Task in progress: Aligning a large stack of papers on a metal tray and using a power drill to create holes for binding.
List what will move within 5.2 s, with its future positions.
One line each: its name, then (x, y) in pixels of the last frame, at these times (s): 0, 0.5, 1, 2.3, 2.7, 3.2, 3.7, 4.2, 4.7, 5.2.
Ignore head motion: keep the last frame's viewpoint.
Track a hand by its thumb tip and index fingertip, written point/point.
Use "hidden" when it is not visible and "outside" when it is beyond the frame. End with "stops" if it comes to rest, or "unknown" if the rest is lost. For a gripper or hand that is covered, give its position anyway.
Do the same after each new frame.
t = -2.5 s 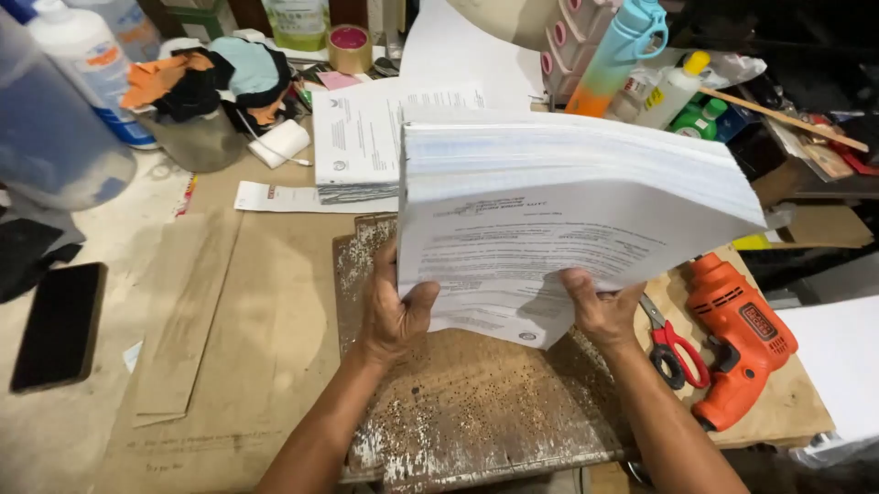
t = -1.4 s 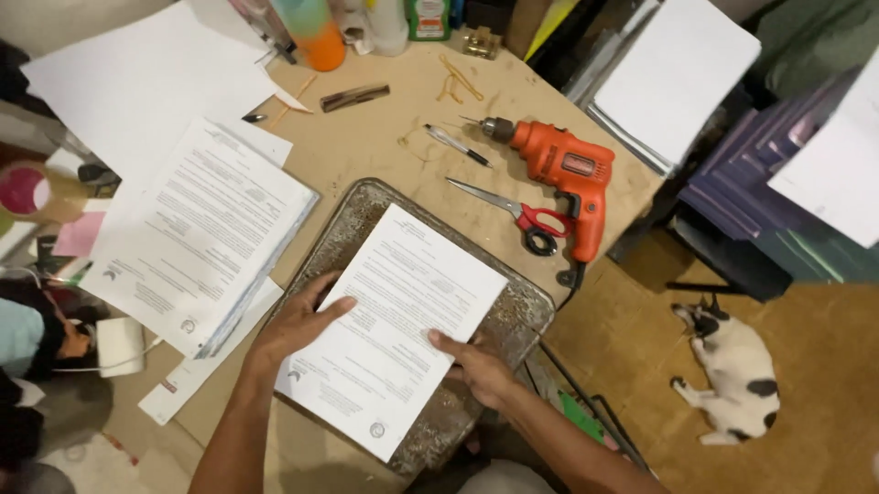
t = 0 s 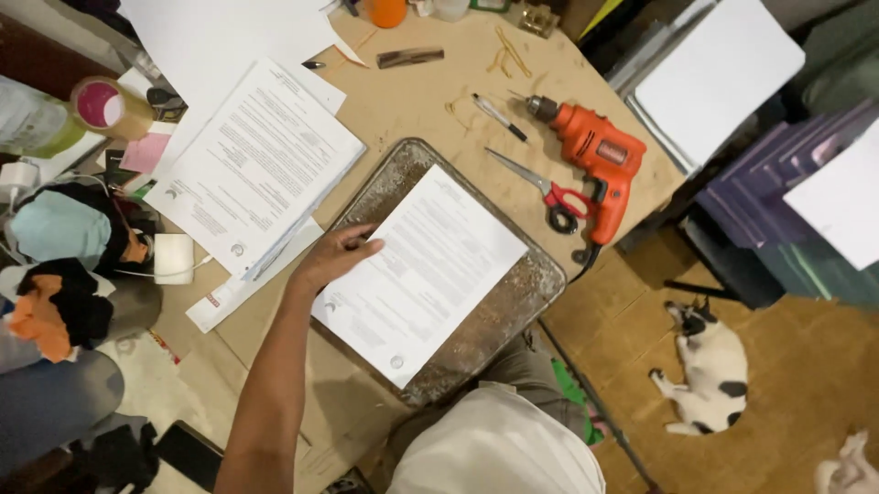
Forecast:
flat light wooden strip: (232, 414) (232, 414) (232, 414) (232, 414) (232, 414) (232, 414) (232, 414) (232, 414) (258, 372) (267, 376)
left hand: (381, 244)/(373, 229) (347, 303)/(308, 311) (365, 316)/(353, 327) (330, 301)/(320, 296) (324, 300)/(318, 287) (327, 307)/(299, 303) outside (333, 452)/(315, 459) (307, 403)/(291, 396) (295, 411)/(310, 430)

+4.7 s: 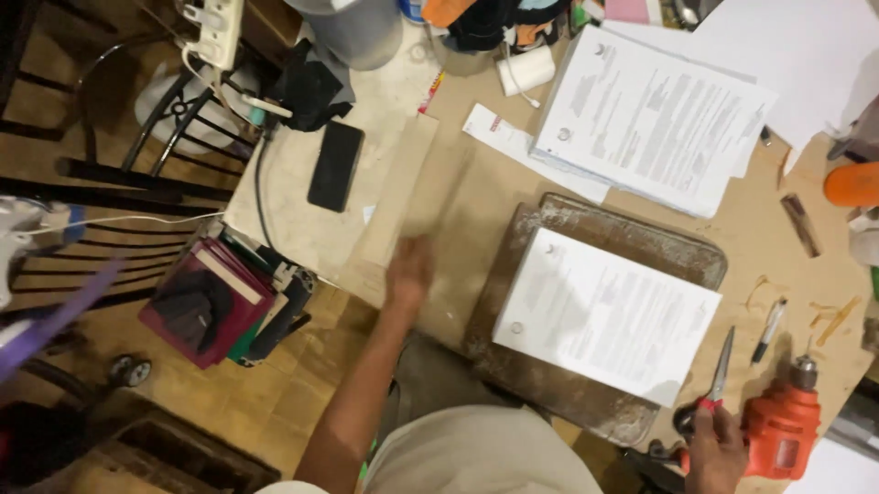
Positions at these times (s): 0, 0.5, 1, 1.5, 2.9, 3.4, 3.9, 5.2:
flat light wooden strip: (439, 199) (492, 239) (790, 300) (620, 260) (618, 260) (621, 263) (716, 243) (687, 363)
left hand: (423, 254)/(422, 235) (457, 271)/(443, 291) (546, 369)/(549, 373) (641, 384)/(638, 384) (636, 398)/(629, 396) (637, 401)/(636, 395) (601, 398)/(587, 389) (583, 298)/(539, 276)
right hand: (702, 410)/(707, 402) (585, 357)/(588, 341) (766, 325)/(778, 307) (663, 274)/(644, 260) (668, 280)/(644, 276) (667, 283)/(644, 279) (746, 279)/(731, 265) (687, 362)/(676, 353)

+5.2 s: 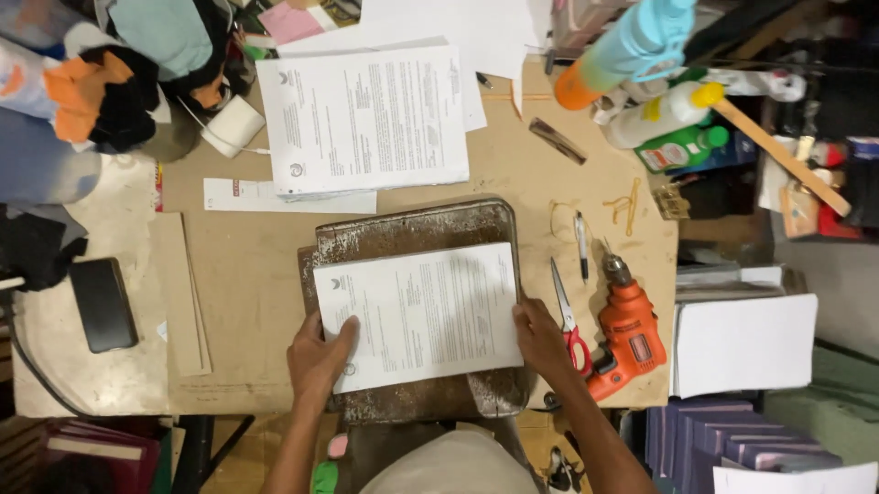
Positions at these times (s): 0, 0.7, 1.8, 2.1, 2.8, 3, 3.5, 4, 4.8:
thick stack of printed papers: (420, 316) (423, 304) (423, 298) (424, 303) (431, 303) (428, 297) (425, 300) (416, 305) (415, 314)
flat light wooden strip: (523, 309) (538, 243) (538, 243) (538, 243) (538, 243) (538, 243) (530, 237) (470, 206) (349, 254)
left hand: (357, 319)/(327, 312) (358, 295)/(339, 260) (355, 289)/(339, 263) (355, 293)/(337, 265) (356, 296)/(347, 263) (351, 291)/(313, 248) (341, 290)/(326, 272) (321, 317)/(284, 303) (373, 378)/(378, 375)
right hand: (518, 309)/(514, 303) (508, 258)/(502, 242) (508, 248)/(502, 238) (518, 308)/(517, 278) (521, 396)/(520, 377) (566, 355)/(560, 344) (538, 278)/(573, 258) (536, 242)/(531, 226) (378, 268)/(371, 256)

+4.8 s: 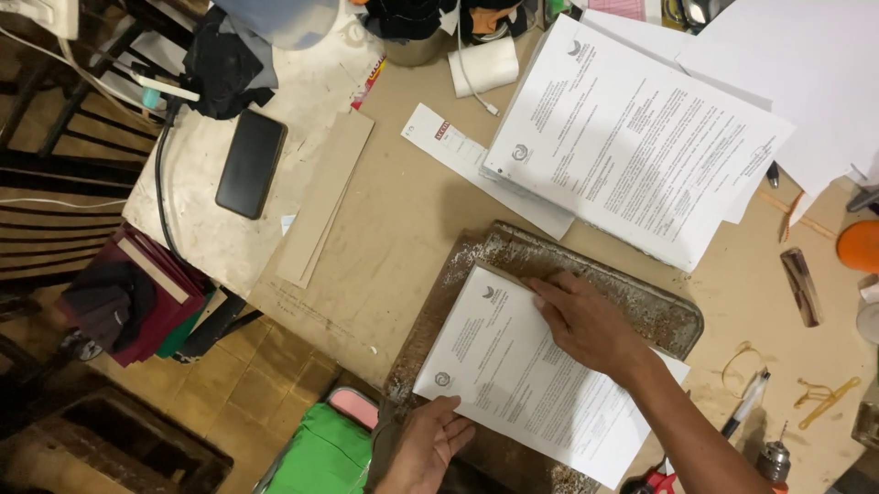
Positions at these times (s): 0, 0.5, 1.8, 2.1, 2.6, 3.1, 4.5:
thick stack of printed papers: (545, 373) (547, 374) (549, 377) (551, 372) (549, 376) (564, 375) (560, 373)
flat light wooden strip: (556, 296) (558, 297) (571, 296) (591, 301) (588, 304) (728, 359) (768, 325)
left hand: (456, 401)/(459, 397) (451, 398)/(462, 395) (480, 275)/(491, 244) (482, 275)/(489, 259) (479, 271)/(480, 255) (482, 281)/(460, 235) (479, 291)/(482, 265)
right hand: (539, 304)/(529, 282) (538, 306)/(529, 281) (634, 345)/(615, 319) (664, 362)/(646, 334) (662, 363)/(643, 340) (722, 371)/(716, 344) (725, 391)/(743, 371)

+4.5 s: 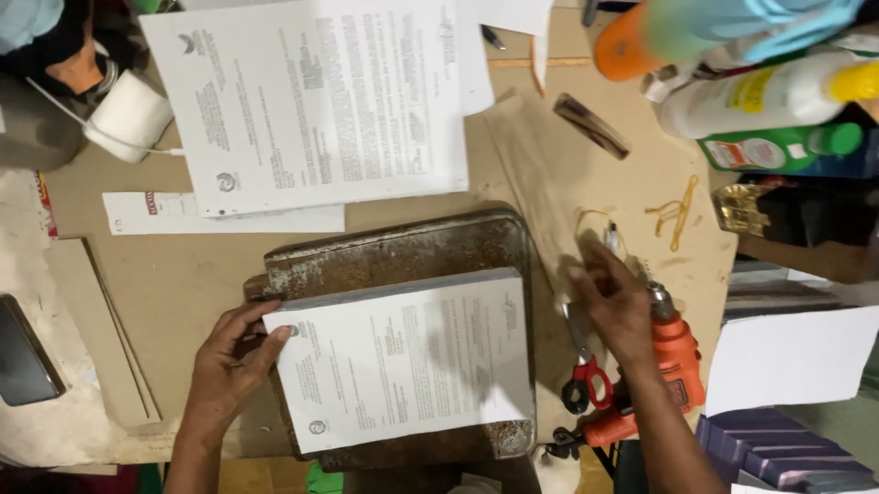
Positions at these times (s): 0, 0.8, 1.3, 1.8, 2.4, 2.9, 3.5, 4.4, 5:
thick stack of printed papers: (405, 361) (421, 364) (404, 372) (406, 373) (394, 372) (394, 372) (381, 388) (409, 345) (409, 345)
flat light wooden strip: (544, 206) (525, 362) (532, 346) (552, 330) (627, 414) (579, 429) (445, 410) (182, 403) (207, 377)
left hand: (284, 335)/(279, 305) (348, 399)/(296, 374) (335, 393)/(281, 372) (330, 402)/(276, 374) (262, 461)/(265, 434) (275, 485)/(268, 436) outside/(270, 487) (160, 421)/(135, 400) (366, 430)/(349, 387)
right hand: (570, 274)/(585, 240) (545, 414)/(553, 386) (533, 370)/(529, 352) (537, 356)/(537, 336) (610, 473)/outside (574, 489)/(565, 456) outside/(454, 440) (582, 457)/(574, 442) (576, 403)/(558, 408)

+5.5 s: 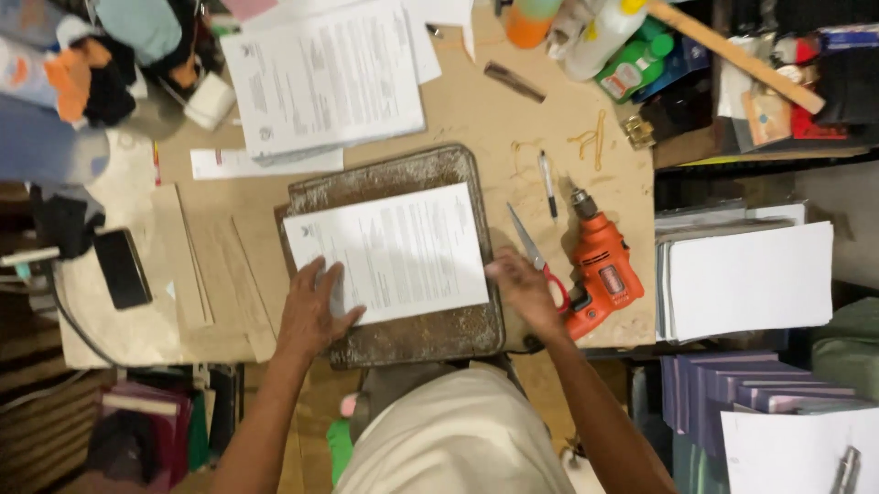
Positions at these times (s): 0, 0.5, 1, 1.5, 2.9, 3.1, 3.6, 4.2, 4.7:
orange power drill: (604, 266) (604, 266) (604, 266) (604, 266) (604, 266) (604, 266) (604, 266) (609, 258) (637, 293)
left hand: (361, 310)/(337, 267) (404, 289)/(393, 265) (399, 289)/(389, 261) (402, 285)/(389, 260) (404, 289)/(390, 257) (401, 286)/(391, 259) (408, 287)/(398, 254) (470, 293)/(447, 251) (475, 294)/(451, 251)
right hand: (497, 273)/(507, 250) (579, 303)/(582, 299) (484, 227)/(486, 221) (436, 257)/(446, 235) (435, 269)/(436, 241) (462, 240)/(467, 217) (612, 303)/(627, 311) (601, 292)/(597, 285) (613, 332)/(621, 315)

